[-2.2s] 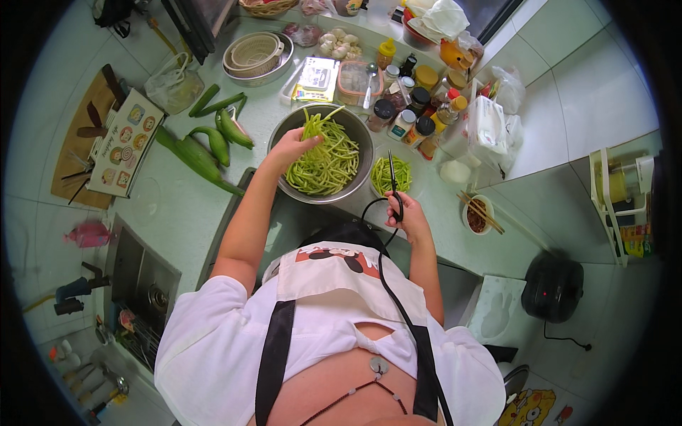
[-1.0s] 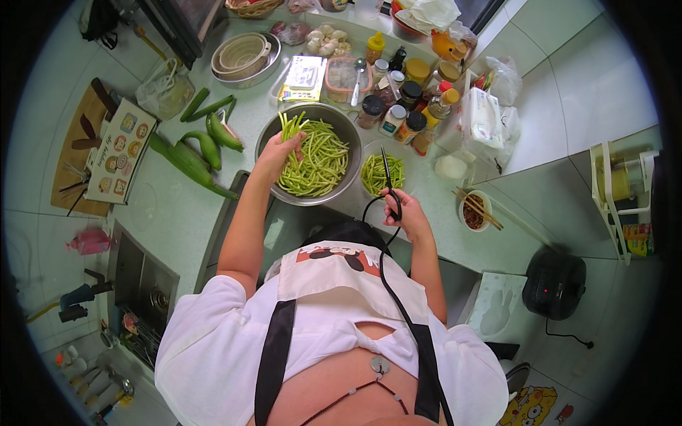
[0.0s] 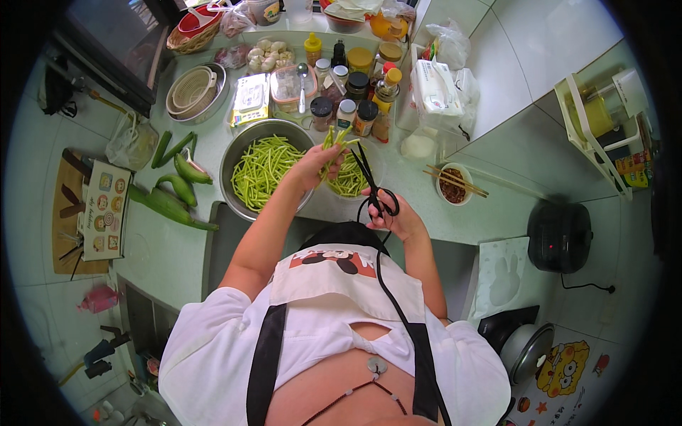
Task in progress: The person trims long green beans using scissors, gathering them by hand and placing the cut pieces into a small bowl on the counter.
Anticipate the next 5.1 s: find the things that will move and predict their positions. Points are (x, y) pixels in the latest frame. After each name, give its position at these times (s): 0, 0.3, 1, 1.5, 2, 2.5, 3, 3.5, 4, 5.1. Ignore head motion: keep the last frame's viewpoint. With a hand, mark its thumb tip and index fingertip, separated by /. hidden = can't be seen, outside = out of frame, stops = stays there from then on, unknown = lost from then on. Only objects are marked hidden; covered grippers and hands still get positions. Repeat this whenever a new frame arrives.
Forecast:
bunch of long green beans: (334, 148) (345, 155) (340, 154) (342, 158) (344, 163) (341, 159) (339, 152) stops
left hand: (339, 145)/(347, 152) (352, 153)/(355, 164) (349, 160)/(349, 160) (352, 166)/(350, 167) (350, 173)/(350, 171) (348, 162)/(350, 162) (347, 157)/(348, 154) (351, 159)/(350, 155) (352, 161)/(351, 157) (349, 161)/(352, 141)
right hand: (382, 191)/(367, 194) (375, 189)/(364, 193) (377, 200)/(371, 199) (375, 197)/(369, 191) (375, 199)/(365, 197) (376, 195)/(368, 192) (370, 194)/(364, 193) (368, 194)/(361, 194) (368, 195)/(363, 195) (380, 198)/(373, 198)

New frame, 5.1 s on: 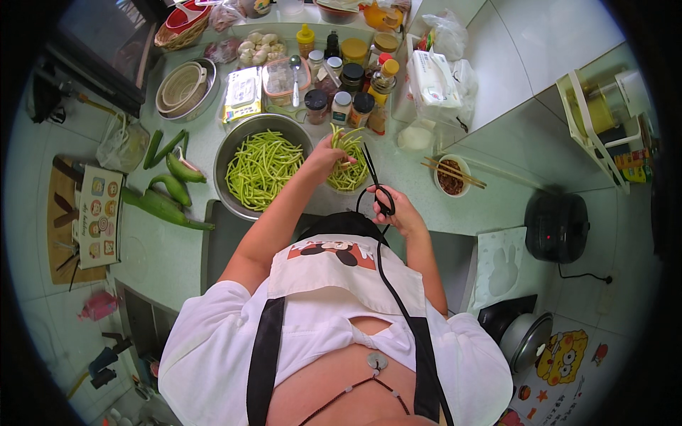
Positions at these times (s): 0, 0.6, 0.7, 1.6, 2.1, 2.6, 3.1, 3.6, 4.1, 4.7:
left hand: (346, 154)/(347, 134) (344, 153)/(346, 135) (343, 153)/(345, 136) (345, 149)/(342, 139) (345, 150)/(338, 140) (343, 144)/(341, 134) (351, 146)/(352, 143) (346, 148)/(345, 145) (351, 158)/(349, 159) (353, 167)/(345, 168)
right hand: (378, 191)/(371, 192) (369, 197)/(364, 196) (369, 198)/(363, 196) (366, 198)/(363, 194) (361, 197)/(358, 195) (371, 192)/(367, 189) (369, 193)/(367, 188) (369, 193)/(366, 192) (371, 197)/(367, 191) (366, 202)/(368, 192)

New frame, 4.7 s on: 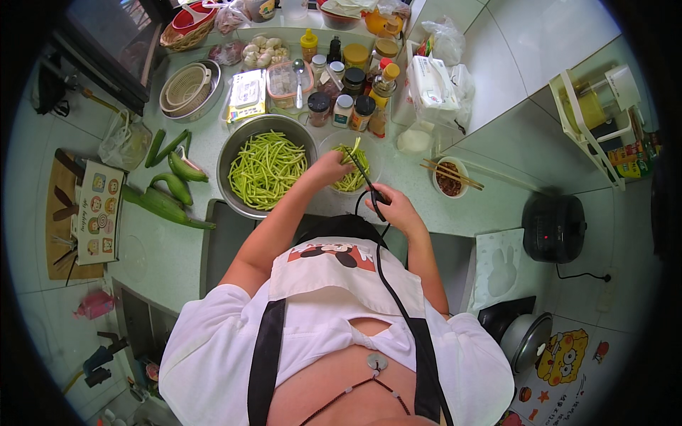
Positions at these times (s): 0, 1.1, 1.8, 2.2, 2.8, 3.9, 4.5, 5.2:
left hand: (354, 168)/(346, 169) (354, 164)/(348, 171) (351, 162)/(348, 170) (352, 163)/(347, 171) (353, 162)/(349, 167) (354, 164)/(349, 165) (350, 168)/(351, 154) (342, 149)/(345, 145)

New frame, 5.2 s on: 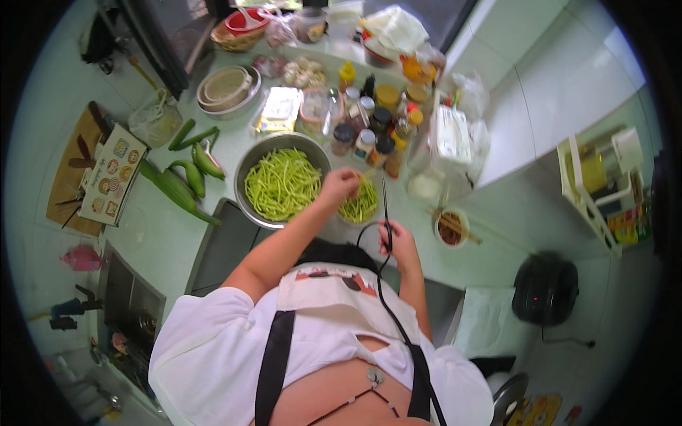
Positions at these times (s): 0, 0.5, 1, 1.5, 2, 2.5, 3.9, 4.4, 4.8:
few green bean pieces: (357, 179) (359, 179) (363, 180) (367, 176) (372, 192) hidden hidden hidden hidden
single curved green bean: hidden hidden hidden hidden hidden hidden hidden (357, 169) (371, 183)
left hand: (357, 181)/(361, 177) (356, 178)/(359, 173) (359, 176)/(363, 171) (355, 177)/(355, 168) (363, 191)/(363, 185) (359, 186)/(362, 179) (351, 197)/(355, 195) (352, 173)/(350, 167) (362, 192)/(362, 188)

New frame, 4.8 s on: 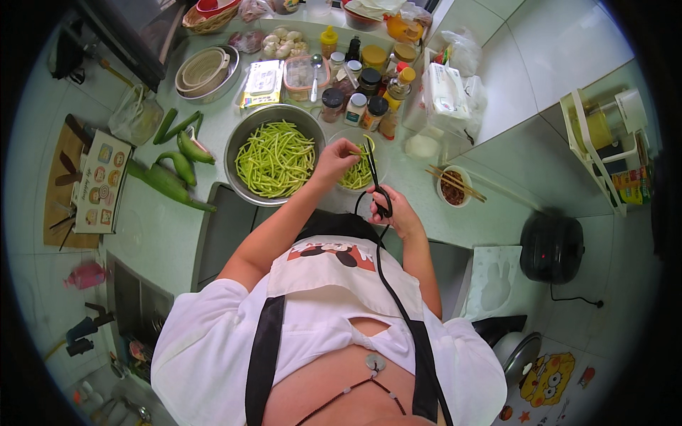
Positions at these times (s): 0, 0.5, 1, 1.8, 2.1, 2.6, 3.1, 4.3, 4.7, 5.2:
handful of long green beans: hidden hidden hidden hidden hidden hidden hidden (271, 148) (264, 136) (259, 142)
left hand: (357, 158)/(357, 153) (355, 165)/(356, 157) (297, 159)/(292, 150) (290, 164)/(280, 158) (281, 155)/(276, 151) (272, 152)/(270, 140) (276, 157)/(264, 152) (273, 163)/(269, 147) (262, 148)/(258, 133) (262, 141)/(265, 140)
right hand: (375, 193)/(370, 194) (371, 194)/(368, 195) (370, 188)/(370, 187) (367, 189)/(367, 187) (368, 187)/(366, 184) (370, 188)/(369, 185) (368, 187)/(367, 183) (361, 186)/(360, 183) stops

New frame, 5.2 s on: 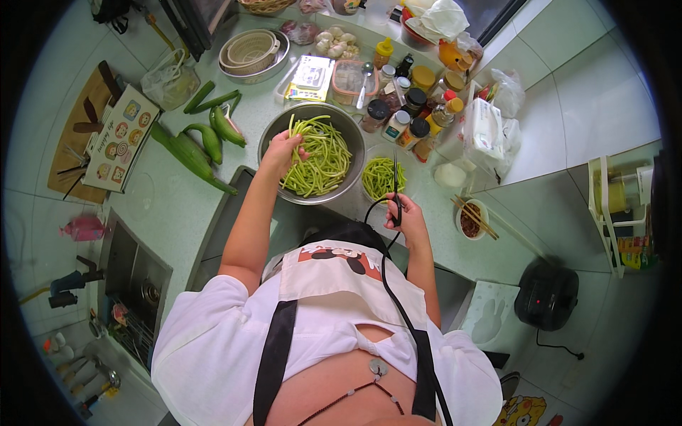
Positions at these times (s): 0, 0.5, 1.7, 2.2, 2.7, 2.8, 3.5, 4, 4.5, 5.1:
black scissors: (395, 191) (398, 194) (398, 197) (395, 198) (403, 199) stops
handful of long green beans: (297, 135) (301, 129) (387, 149) (380, 153) (390, 162) (391, 164) (382, 159) (378, 155) (375, 151) (381, 152)
left hand: (301, 135)/(303, 135) (306, 136)/(308, 135) (390, 158)/(386, 156) (380, 161)/(377, 156) (385, 173)/(386, 163) (383, 174)/(385, 164) (381, 171)/(380, 163) (382, 167)/(383, 165) stops
right hand: (390, 203)/(388, 198) (391, 207)/(390, 202) (393, 211)/(390, 208) (391, 209)/(387, 210) (399, 207)/(395, 207) stops

